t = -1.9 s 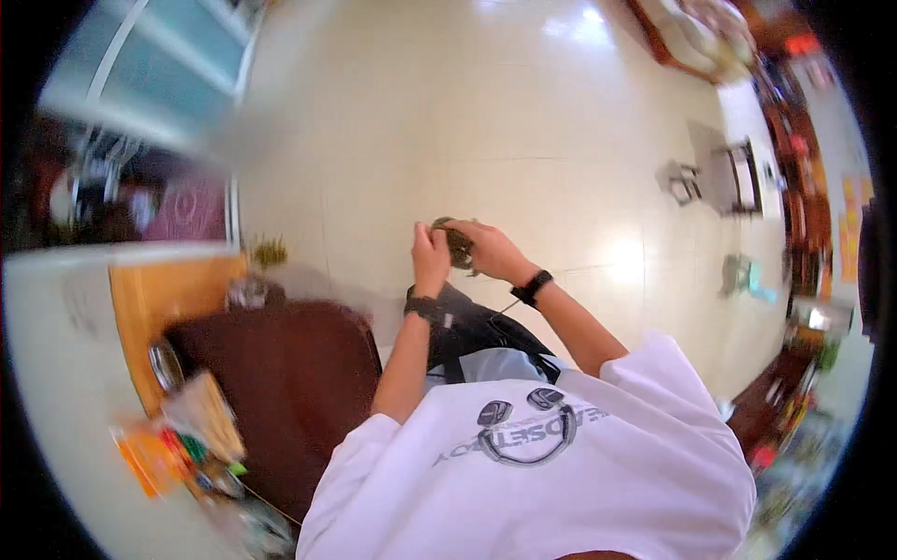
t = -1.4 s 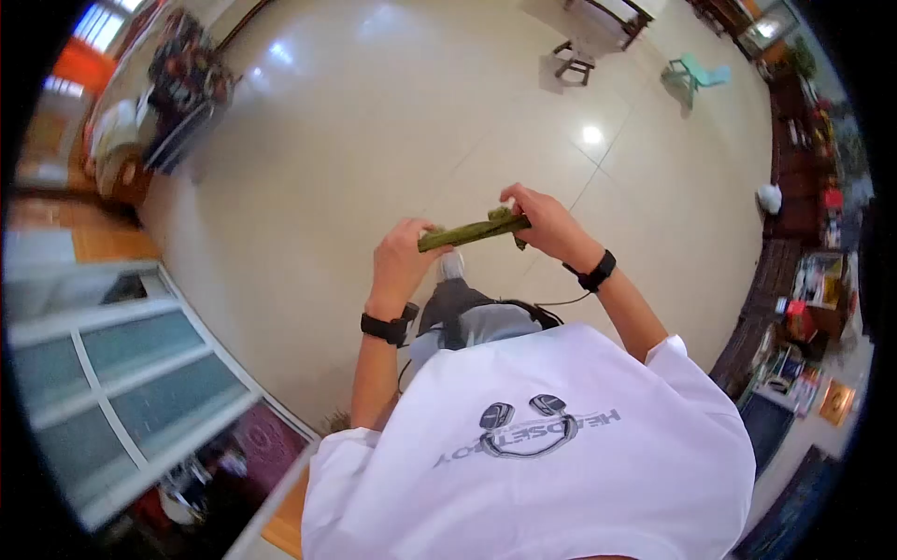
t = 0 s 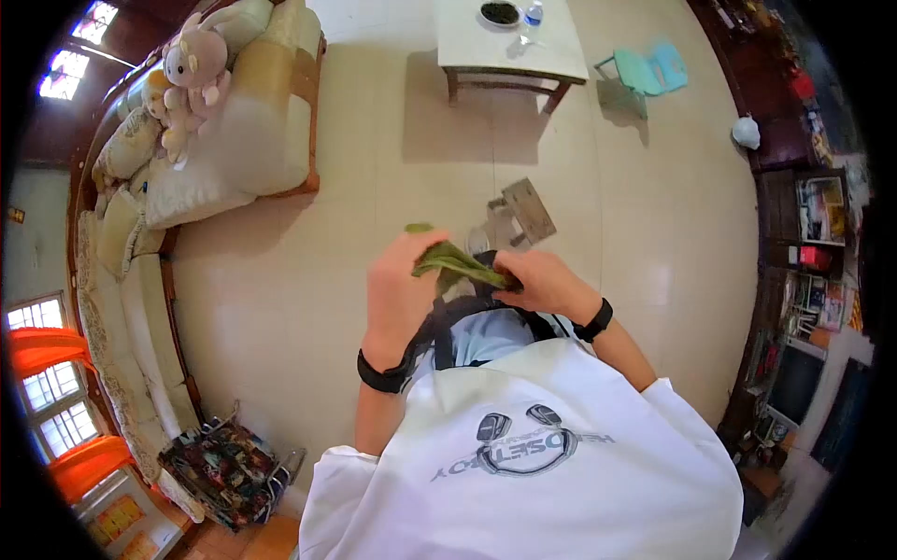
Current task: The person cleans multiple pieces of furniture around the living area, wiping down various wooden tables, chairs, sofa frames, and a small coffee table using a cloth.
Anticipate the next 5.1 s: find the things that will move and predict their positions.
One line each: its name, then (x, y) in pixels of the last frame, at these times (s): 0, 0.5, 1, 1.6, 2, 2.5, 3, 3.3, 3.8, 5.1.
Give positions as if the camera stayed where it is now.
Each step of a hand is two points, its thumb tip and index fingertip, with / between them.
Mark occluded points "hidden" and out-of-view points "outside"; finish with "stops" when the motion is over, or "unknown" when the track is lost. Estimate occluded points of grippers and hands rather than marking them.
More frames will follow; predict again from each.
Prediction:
green cleaning cloth: (457, 262) (378, 65) outside outside outside outside outside outside outside outside
left hand: (432, 260)/(444, 232) (353, 84)/(351, 88) outside outside outside outside outside outside outside outside
right hand: (503, 296)/(504, 276) (407, 46)/(404, 34) outside outside outside outside outside outside outside outside

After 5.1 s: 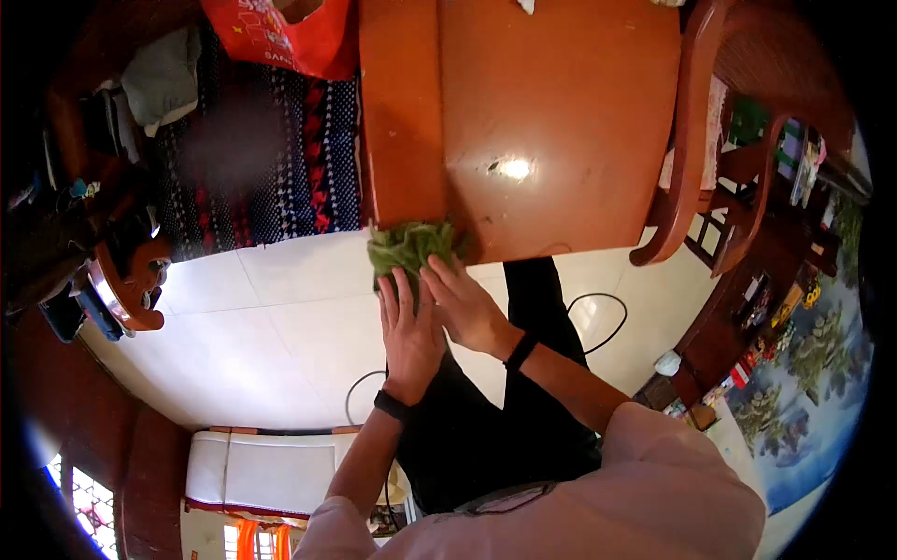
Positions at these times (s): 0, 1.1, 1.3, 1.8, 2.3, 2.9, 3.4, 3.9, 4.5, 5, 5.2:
green cleaning cloth: (413, 249) (520, 75) (481, 209) (488, 18) (466, 229) (559, 54) (532, 192) (583, 112) (634, 49) (634, 105) (615, 177)
left hand: (429, 311)/(421, 273) (536, 132)/(530, 92) (522, 254)/(494, 223) (525, 47)/(511, 14) (514, 263)/(486, 237) (580, 112)/(580, 69) (579, 221)/(556, 188) (599, 179)/(600, 136) (650, 115)/(648, 66) (638, 164)/(645, 123) (609, 229)/(619, 200)
right hand: (435, 312)/(424, 269) (542, 111)/(533, 79) (513, 241)/(492, 211) (530, 48)/(506, 9) (496, 264)/(472, 241) (583, 92)/(575, 55) (567, 202)/(542, 180) (601, 146)/(600, 109) (646, 79)/(653, 41) (635, 131)/(652, 98) (619, 209)/(632, 178)

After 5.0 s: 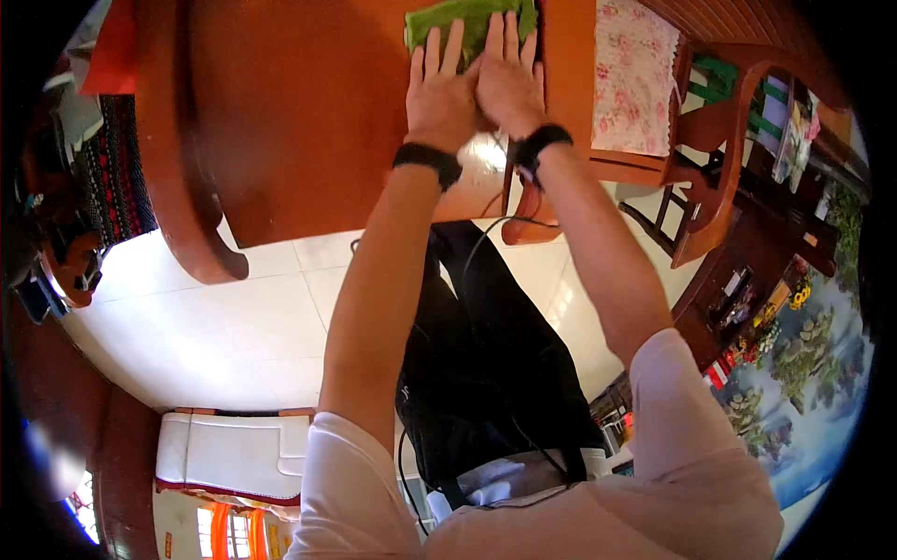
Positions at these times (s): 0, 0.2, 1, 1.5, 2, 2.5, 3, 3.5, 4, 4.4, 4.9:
green cleaning cloth: (471, 28) (459, 127) (562, 157) outside (572, 65) (533, 231) (551, 186) (598, 215) (725, 173) (739, 86) (735, 97)
left hand: (493, 105)/(489, 47) (465, 195)/(471, 155) (576, 212)/(569, 177) outside (584, 126)/(582, 85) (541, 266)/(532, 241) (541, 223)/(545, 197) (593, 244)/(591, 227) (718, 202)/(724, 184) (730, 102)/(738, 89) (724, 110)/(731, 96)
right hand: (480, 61)/(500, 14) (469, 168)/(485, 125) (591, 204)/(582, 167) outside (592, 104)/(579, 75) (544, 259)/(539, 241) (558, 214)/(562, 201) (603, 241)/(603, 228) (719, 195)/(725, 179) (727, 98)/(740, 85) (726, 107)/(738, 93)

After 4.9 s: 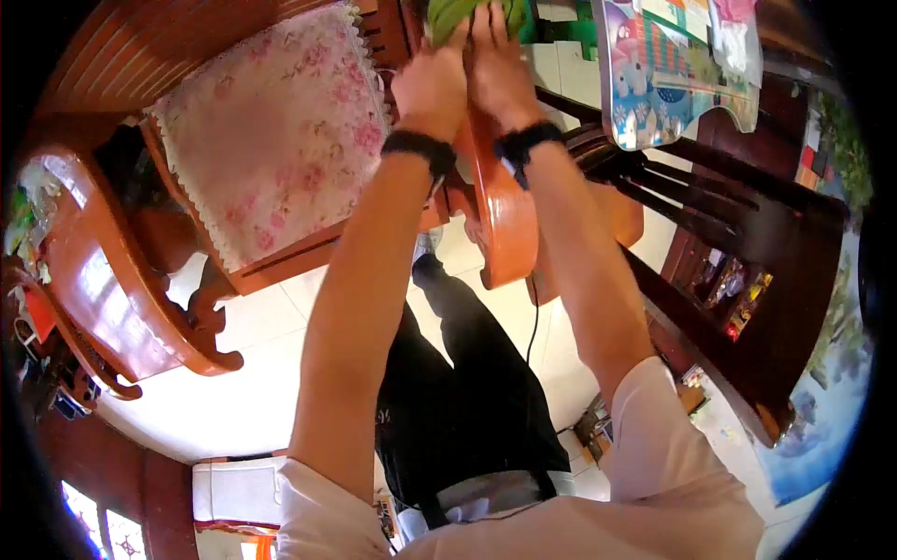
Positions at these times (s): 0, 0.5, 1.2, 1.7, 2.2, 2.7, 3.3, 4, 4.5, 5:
green cleaning cloth: (476, 17) (497, 212) (363, 368) (324, 517) outside outside (272, 557) (292, 537) (285, 522) (270, 522)
left hand: (449, 62)/(465, 22) (480, 271)/(477, 235) (389, 400)/(384, 392) (334, 522)/(332, 518) outside outside (277, 554)/(284, 559) (290, 534)/(293, 537) (286, 519)/(292, 521) (271, 521)/(273, 522)
right hand: (468, 49)/(482, 5) (489, 258)/(492, 226) (406, 377)/(386, 364) (319, 514)/(310, 514) (281, 559)/(277, 559) outside (264, 557)/(263, 557) (279, 535)/(280, 537) (287, 525)/(292, 526) (268, 522)/(272, 523)

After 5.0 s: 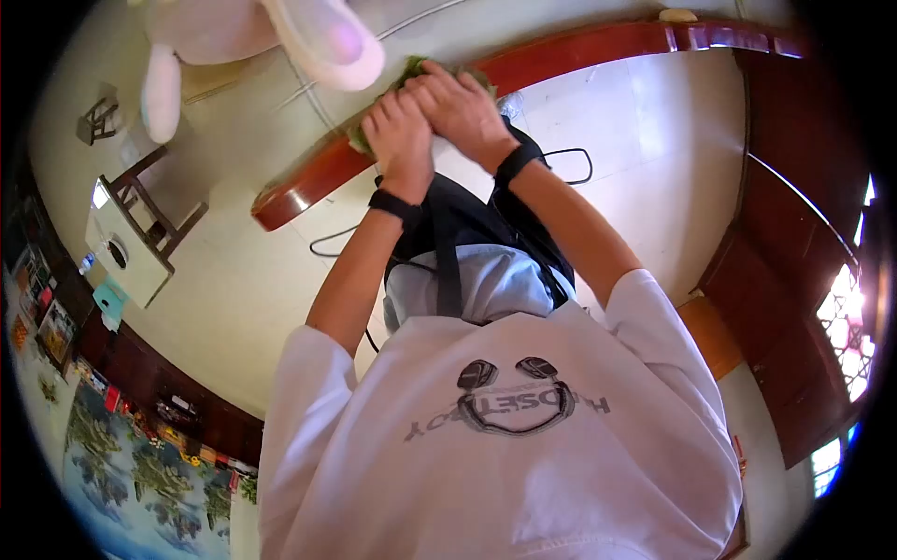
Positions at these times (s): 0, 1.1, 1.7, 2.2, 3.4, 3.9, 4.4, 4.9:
green cleaning cloth: (421, 95) (325, 159) (370, 127) (574, 37) (760, 32) (790, 38) (759, 33) (783, 35)
left hand: (410, 109)/(404, 97) (311, 198)/(283, 174) (351, 150)/(339, 128) (549, 50)/(543, 29) (764, 46)/(763, 26) unknown
right hand: (429, 107)/(412, 87) (304, 186)/(282, 169) (362, 151)/(342, 129) (573, 55)/(561, 26) (773, 50)/(770, 31) unknown

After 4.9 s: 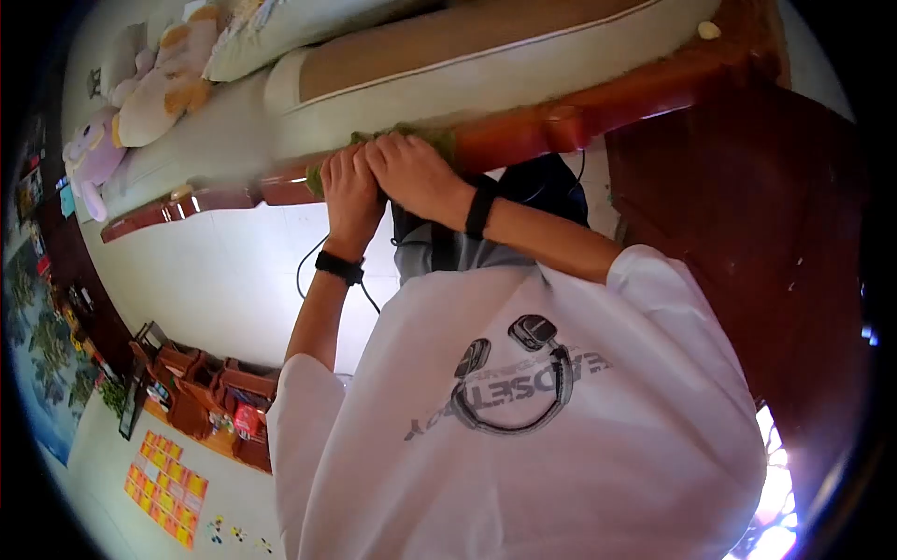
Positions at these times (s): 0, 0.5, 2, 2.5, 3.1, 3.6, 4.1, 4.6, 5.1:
green cleaning cloth: (385, 151) (509, 125) (411, 159) (626, 98) (668, 72) (614, 89) (667, 88) (801, 246) hidden
left hand: (374, 175)/(370, 144) (534, 137)/(522, 103) (418, 174)/(416, 135) (643, 116)/(634, 83) (665, 93)/(662, 62) (616, 117)/(605, 87) (637, 124)/(648, 93) (798, 231)/(814, 236) unknown
right hand: (387, 169)/(380, 149) (546, 136)/(533, 108) (442, 172)/(429, 143) (669, 122)/(662, 105) (686, 106)/(677, 71) (627, 114)/(609, 88) (658, 134)/(670, 112) (796, 257)/(806, 240) unknown

